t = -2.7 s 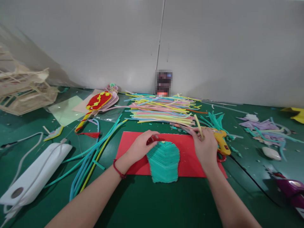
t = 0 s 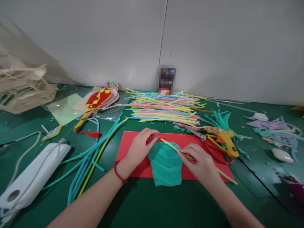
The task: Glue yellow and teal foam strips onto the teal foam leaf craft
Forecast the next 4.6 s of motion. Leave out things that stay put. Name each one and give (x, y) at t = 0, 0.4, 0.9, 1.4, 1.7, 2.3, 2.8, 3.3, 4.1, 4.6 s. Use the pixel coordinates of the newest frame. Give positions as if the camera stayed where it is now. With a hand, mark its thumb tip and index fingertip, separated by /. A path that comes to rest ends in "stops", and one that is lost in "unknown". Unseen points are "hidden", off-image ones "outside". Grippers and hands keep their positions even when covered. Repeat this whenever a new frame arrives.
teal leaf craft: (166, 163) (170, 164) (172, 164) (172, 164) stops
long pale yellow strip: (197, 160) (198, 164) (196, 165) (199, 167) (201, 167) (200, 167) (187, 162) (183, 156) (202, 172) (203, 172)
left hand: (158, 137)/(160, 135) (166, 152)/(168, 145) (167, 159)/(167, 149) (167, 158)/(167, 147) (168, 159)/(167, 147) (171, 160)/(167, 147) (172, 161)/(168, 148) (172, 160)/(168, 147) (165, 160)/(169, 150) (167, 159)/(168, 149)
right hand: (180, 152)/(178, 155) (178, 156)/(178, 161) (178, 156)/(178, 161) (180, 156)/(178, 161) (179, 156)/(178, 159) (178, 154)/(179, 160) (177, 154)/(175, 148) (173, 147)/(170, 146) (172, 149)/(169, 150) (172, 148)/(169, 148)

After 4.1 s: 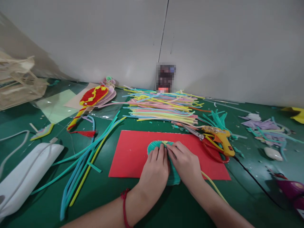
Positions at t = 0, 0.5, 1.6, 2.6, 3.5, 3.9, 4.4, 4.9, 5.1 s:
long pale yellow strip: (200, 172) (202, 172) (196, 118) (189, 125) (194, 134) (192, 139) (189, 138) (202, 123) (189, 128)
left hand: (164, 160)/(167, 149) (166, 159)/(167, 149) (168, 161)/(167, 147) (165, 158)/(168, 145) (161, 144)/(162, 147) (165, 148)/(164, 159) (168, 153)/(167, 165) (158, 146)/(157, 142) (158, 148)/(158, 144)
right hand: (170, 149)/(167, 149) (171, 148)/(167, 148) (171, 140)/(169, 142) (176, 145)/(169, 142) (182, 147)/(175, 145) (183, 154)/(171, 149) (184, 153)/(173, 153) (183, 155)/(173, 156) (180, 147)/(175, 149)

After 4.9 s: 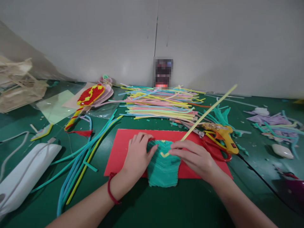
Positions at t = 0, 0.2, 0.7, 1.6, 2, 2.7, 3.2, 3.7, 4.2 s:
teal leaf craft: (164, 163) (164, 165) (152, 165) (153, 165) (155, 164) stops
long pale yellow strip: (199, 120) (186, 125) (189, 123) (172, 119) stops
left hand: (154, 144)/(154, 140) (155, 147)/(155, 143) (149, 142)/(148, 143) (147, 147)/(149, 141) (148, 154)/(152, 147) (151, 154)/(152, 144) stops
right hand: (179, 155)/(169, 155) (177, 146)/(171, 147) (176, 144)/(172, 148) (159, 140)/(157, 144) stops

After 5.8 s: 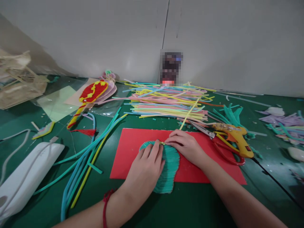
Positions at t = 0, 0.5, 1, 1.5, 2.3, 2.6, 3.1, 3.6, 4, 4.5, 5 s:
yellow hot glue gun: (237, 136) (237, 136) (237, 136) (237, 136) (237, 136) (237, 136) (237, 136) (237, 136) (233, 133) (264, 143) (266, 146)
left hand: (162, 158)/(162, 146) (160, 159)/(161, 146) (157, 157)/(159, 148) (159, 156)/(159, 144) (158, 155)/(158, 143) (160, 155)/(158, 143) (160, 157)/(161, 144) (159, 155)/(160, 143) (158, 150)/(160, 141) (157, 148)/(160, 140) (155, 146)/(157, 140)
right hand: (168, 142)/(165, 144) (167, 141)/(164, 143) (168, 142)/(165, 144) (167, 141)/(165, 144) (167, 142)/(165, 144) (167, 141)/(165, 143) (167, 140)/(165, 143) (197, 132)/(193, 132) (234, 140)/(238, 142) (262, 146)/(265, 152) (219, 143)/(219, 138)

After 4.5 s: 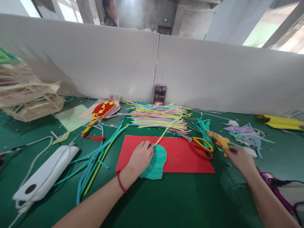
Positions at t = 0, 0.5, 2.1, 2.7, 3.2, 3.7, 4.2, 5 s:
long pale yellow strip: (168, 127) (167, 128) (169, 126) (168, 127) (184, 130) (186, 132) (183, 131) (182, 122)
red and yellow scissors: (192, 141) (192, 140) (179, 137) (179, 136) (186, 137) (187, 138) (186, 137) (174, 144)
left hand: (152, 149)/(154, 144) (150, 148)/(151, 144) (152, 145)/(153, 144) (153, 143)/(153, 144) (163, 151)/(162, 148) (162, 146)/(164, 153) (160, 142)/(162, 149) (158, 126)/(158, 133)
right hand: (223, 145)/(227, 150) (198, 147)/(198, 143) (171, 138)/(171, 142) (170, 141)/(171, 143) (169, 142)/(178, 145) (170, 140)/(179, 146) (173, 138)/(175, 144) (173, 148)/(172, 158)

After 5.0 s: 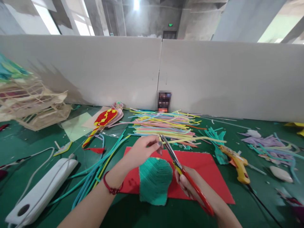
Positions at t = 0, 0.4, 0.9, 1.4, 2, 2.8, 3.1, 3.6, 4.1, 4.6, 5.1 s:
teal leaf craft: (155, 181) (155, 181) (155, 181) (155, 181) (155, 181) (157, 180) (157, 182) (166, 190) stops
long pale yellow strip: (190, 139) (192, 143) (168, 147) stops
red and yellow scissors: (180, 168) (179, 169) (176, 168) (189, 149) (190, 152) stops
small V-shaped yellow piece: hidden hidden (159, 145) (158, 138) (168, 163) (177, 157) (174, 158) (167, 167) stops
left hand: (161, 143)/(161, 151) (161, 146)/(160, 155) (158, 147)/(157, 154) (159, 140)/(159, 147) (168, 165)/(168, 173) (151, 159)/(150, 153) (153, 165)/(151, 162) (162, 172)/(166, 166) (164, 172)/(166, 168) stops
right hand: (178, 173)/(179, 181) (176, 174)/(178, 184) (170, 171)/(174, 181) (191, 158)/(192, 154) (174, 160)/(172, 160) (178, 156)/(177, 157) (177, 157)/(176, 158) (169, 165)/(169, 167) (168, 165)/(168, 168) (168, 164)/(169, 163) (167, 167)/(168, 166)

